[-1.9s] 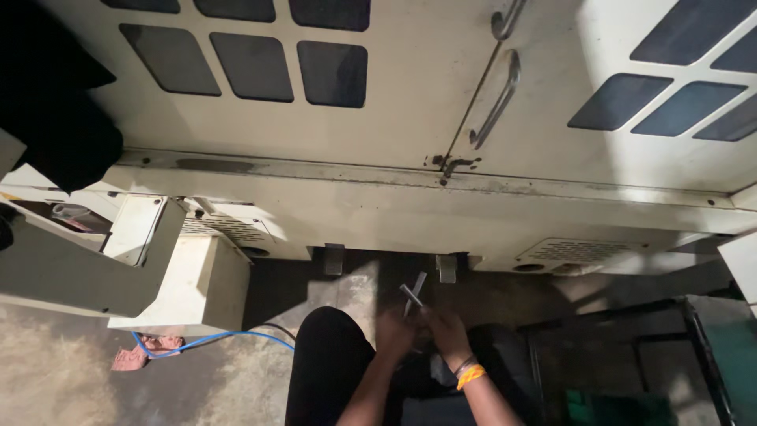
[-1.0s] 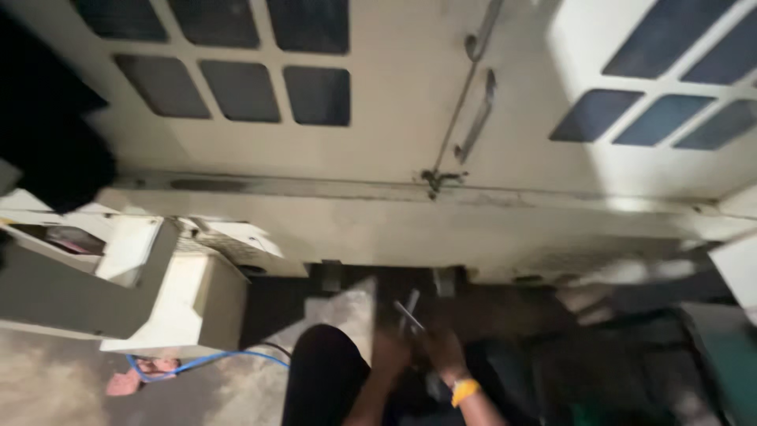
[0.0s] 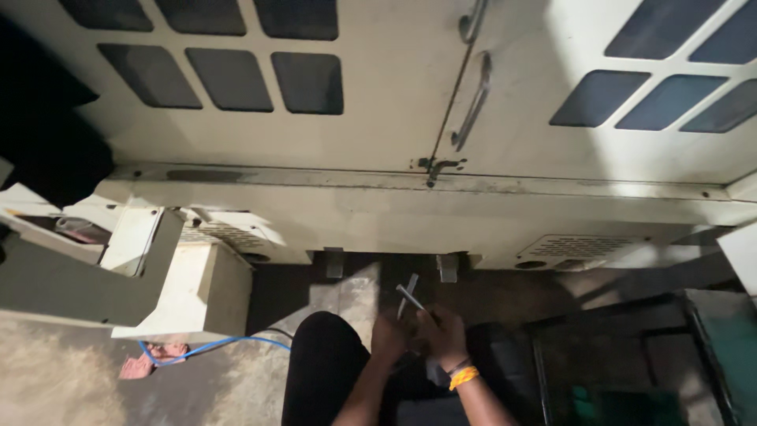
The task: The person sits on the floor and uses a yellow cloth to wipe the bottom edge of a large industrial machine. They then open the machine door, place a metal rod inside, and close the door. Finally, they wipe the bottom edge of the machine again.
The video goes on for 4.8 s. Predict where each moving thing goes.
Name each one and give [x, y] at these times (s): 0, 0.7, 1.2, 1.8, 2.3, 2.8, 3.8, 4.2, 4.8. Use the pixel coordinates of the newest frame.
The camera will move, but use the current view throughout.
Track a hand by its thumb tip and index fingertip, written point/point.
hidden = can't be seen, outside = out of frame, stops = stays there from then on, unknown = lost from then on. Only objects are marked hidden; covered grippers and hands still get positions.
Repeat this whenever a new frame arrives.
shiny metal rod: [412, 298] [422, 291] [425, 296] [429, 302] [414, 311] [414, 308] [410, 309] [409, 314] [420, 308]
shiny metal rod: [406, 296] [407, 302] [402, 316] [422, 308] [414, 304] [404, 294] stops
left hand: [408, 319]/[403, 315] [411, 326]/[401, 328] [397, 332]/[393, 334] [427, 336]/[418, 318] [423, 325]/[408, 309] [419, 315]/[416, 316] [412, 314]/[407, 308] [425, 316]/[413, 310] [412, 304]/[413, 310]
right hand: [422, 315]/[423, 321] [430, 308]/[428, 312] [419, 326]/[418, 327] [466, 297]/[451, 301] [450, 300]/[431, 306] [450, 297]/[431, 303] [447, 299]/[428, 306] [447, 301]/[430, 309] [438, 305]/[425, 304]

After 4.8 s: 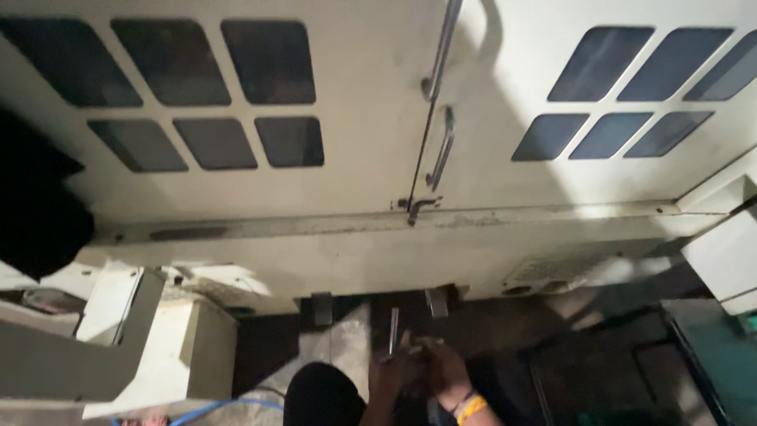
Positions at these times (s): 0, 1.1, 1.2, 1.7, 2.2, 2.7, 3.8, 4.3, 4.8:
shiny metal rod: [416, 348] [426, 333] [434, 328] [435, 331] [435, 333] [441, 329] [427, 327] [426, 339] [434, 327]
shiny metal rod: [394, 331] [400, 342] [398, 342] [408, 343] [408, 342] [408, 341] [410, 339] [407, 341] [400, 340]
left hand: [407, 344]/[410, 351] [410, 360]/[408, 360] [403, 354]/[402, 365] [414, 364]/[403, 366] [421, 364]/[413, 371] [419, 364]/[408, 365] [438, 370]/[425, 369] [436, 366]/[419, 378] [431, 361]/[422, 362]
right hand: [433, 342]/[421, 343] [440, 337]/[434, 328] [455, 329]/[441, 329] [458, 326]/[437, 327] [457, 329]/[441, 331] [462, 327]/[447, 328] [448, 321]/[435, 327] [443, 329]/[435, 340] [452, 322]/[437, 329]

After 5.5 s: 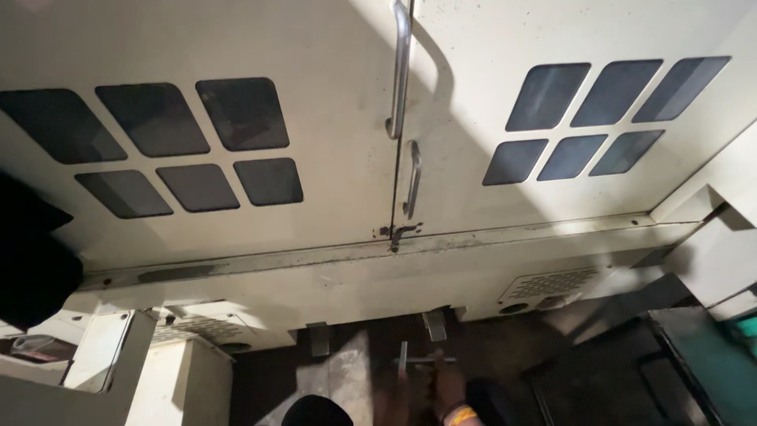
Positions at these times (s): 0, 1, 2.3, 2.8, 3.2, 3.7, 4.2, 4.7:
shiny metal rod: [425, 360] [416, 356] [412, 354] [419, 347] [405, 356] [407, 357] [405, 362] [410, 359]
shiny metal rod: [402, 361] [392, 369] [405, 375] [387, 363] stops
left hand: [406, 377]/[406, 382] [405, 394]/[394, 384] [416, 394]/[411, 388] [381, 365]/[395, 381] [364, 363]/[394, 382] [362, 365]/[388, 365] [364, 365]/[392, 377] [363, 364]/[385, 385]
right hand: [439, 347]/[429, 358] [419, 361]/[419, 349] [431, 348]/[415, 346] [439, 342]/[423, 342] [427, 349]/[413, 347] [429, 345]/[415, 344] [424, 348]/[411, 350] [432, 347]/[418, 350]

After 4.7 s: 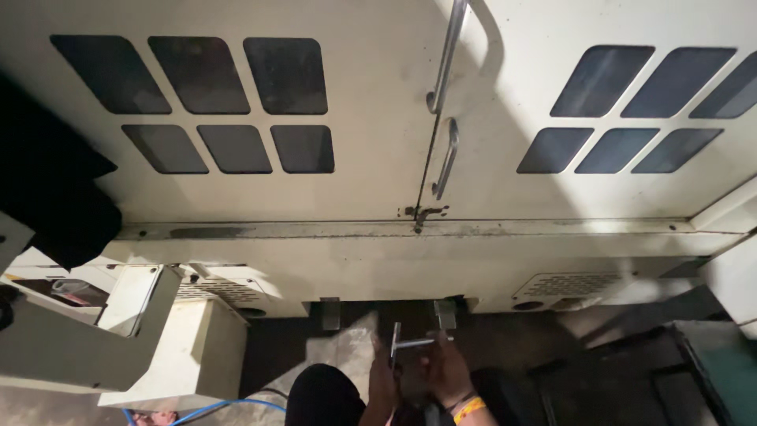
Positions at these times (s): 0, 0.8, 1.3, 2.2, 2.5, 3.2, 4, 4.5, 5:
shiny metal rod: [421, 342] [422, 344] [449, 346] hidden hidden hidden [251, 67] [263, 76] [231, 74]
shiny metal rod: [394, 347] [393, 346] [378, 329] [372, 123] [242, 151] [139, 179] [91, 170] [80, 168] [98, 182]
machined metal rod: hidden hidden hidden hidden hidden [192, 38] [215, 35] [238, 52] [205, 41]
cream sliding door with long handle: [267, 116] [267, 116] [267, 116] [178, 31] [81, 30] outside outside outside outside
cream sliding door with short handle: [572, 116] [572, 116] [572, 116] [691, 22] [728, 66] stops
left hand: [374, 342]/[394, 363] [372, 342]/[399, 355] [390, 337]/[383, 354] [386, 134]/[363, 121] [272, 114]/[248, 130] [135, 143]/[148, 138] [87, 122]/[92, 130] [82, 113]/[82, 129] [97, 130]/[82, 129]
right hand: [444, 333]/[429, 334] [441, 335]/[428, 335] [477, 319]/[460, 322] [523, 213]/[524, 208] [410, 206]/[411, 197] [235, 77]/[246, 79] [299, 57]/[276, 57] [298, 74]/[286, 75] [247, 60]/[251, 60]

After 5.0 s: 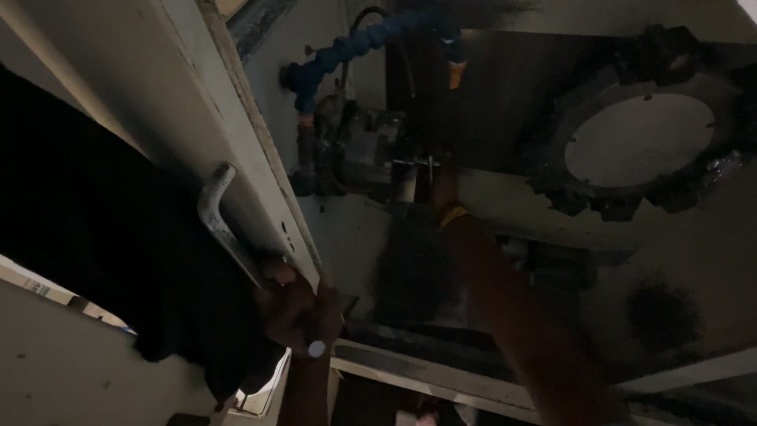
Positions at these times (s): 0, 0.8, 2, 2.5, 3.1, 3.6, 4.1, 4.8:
shiny metal rod: [316, 349] [399, 303] [641, 397] outside outside hidden hidden hidden
cream sliding door with long handle: [136, 124] [194, 43] hidden [540, 188] [536, 156] [552, 168] [559, 162] [575, 168]
left hand: [321, 281]/[307, 277] [393, 293]/[391, 312] [679, 380]/[646, 365] outside [733, 419]/[704, 413] outside/[716, 421] outside/[719, 421] [741, 422]/[716, 414]
right hand: [432, 152]/[432, 148] [512, 226]/[491, 225] outside outside outside outside outside outside

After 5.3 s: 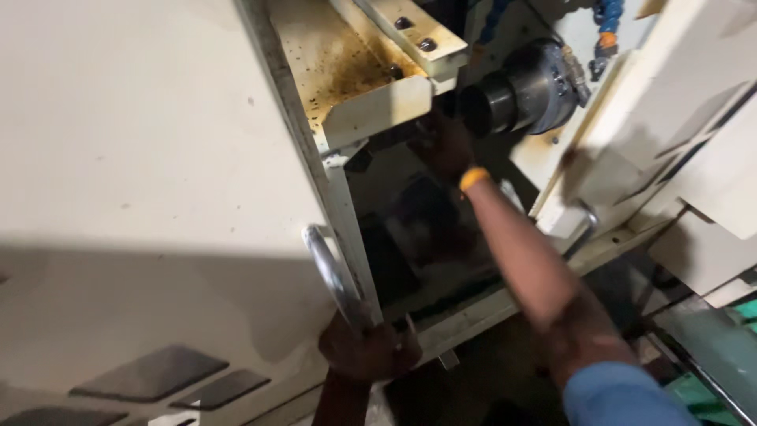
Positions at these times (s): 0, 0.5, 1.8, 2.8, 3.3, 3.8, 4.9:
cream sliding door with long handle: [154, 213] [75, 282] [86, 324] [102, 280] [80, 277] [111, 283] hidden
cream sliding door with short handle: [668, 112] [682, 94] [424, 282] [446, 252] [434, 270] stops
left hand: [397, 320]/[382, 326] [417, 324]/[399, 328] outside [405, 305]/[337, 254] [398, 303]/[355, 271] [392, 290]/[350, 256] outside
right hand: [421, 141]/[426, 129] [521, 250]/[583, 232] [403, 309]/[413, 278] [364, 348]/[363, 313] [419, 339]/[420, 318] unknown

